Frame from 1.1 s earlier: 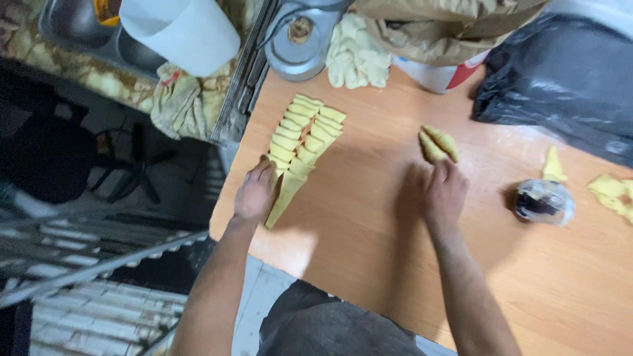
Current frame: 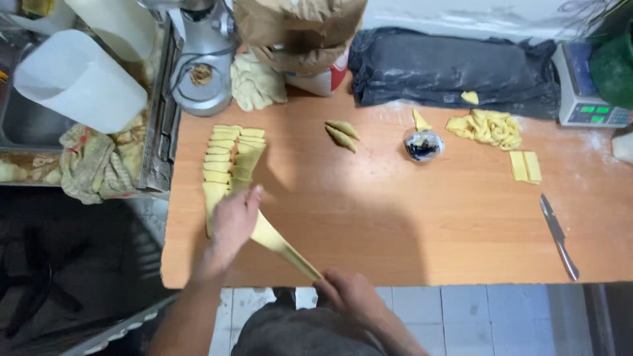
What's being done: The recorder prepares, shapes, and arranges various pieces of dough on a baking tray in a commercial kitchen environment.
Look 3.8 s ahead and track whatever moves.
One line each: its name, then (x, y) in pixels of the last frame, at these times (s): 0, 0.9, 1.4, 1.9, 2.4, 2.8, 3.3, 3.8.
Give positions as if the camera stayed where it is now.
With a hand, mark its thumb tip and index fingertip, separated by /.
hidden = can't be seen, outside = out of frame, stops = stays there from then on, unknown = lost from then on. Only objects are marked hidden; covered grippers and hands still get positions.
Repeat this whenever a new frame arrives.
dough triangle shaped into a croissant: (274, 240) (355, 165) (318, 154) (319, 156) (317, 159) (316, 180) (323, 166) (324, 176)
left hand: (259, 187)/(254, 197) (337, 174)/(340, 166) (310, 203)/(315, 193) (319, 192)/(321, 177) (322, 208)/(314, 183) (313, 205)/(314, 196) (324, 191)/(318, 164) (323, 217)/(320, 193)
right hand: (318, 280)/(319, 281) (358, 171)/(356, 164) (332, 192)/(325, 181) (327, 180)/(329, 161) (320, 210)/(324, 184) (322, 201)/(322, 187) (322, 183)/(331, 159) (326, 211)/(332, 186)

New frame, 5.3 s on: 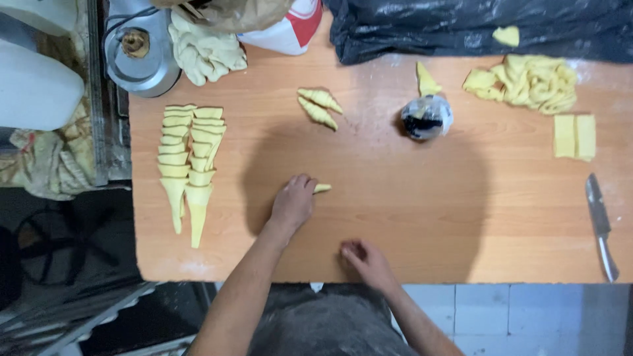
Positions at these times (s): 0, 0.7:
dough triangle shaped into a croissant: (315, 188) (327, 124)
left hand: (313, 199)/(315, 180) (195, 205)/(189, 180)
right hand: (345, 248)/(346, 243) (307, 160)/(309, 138)

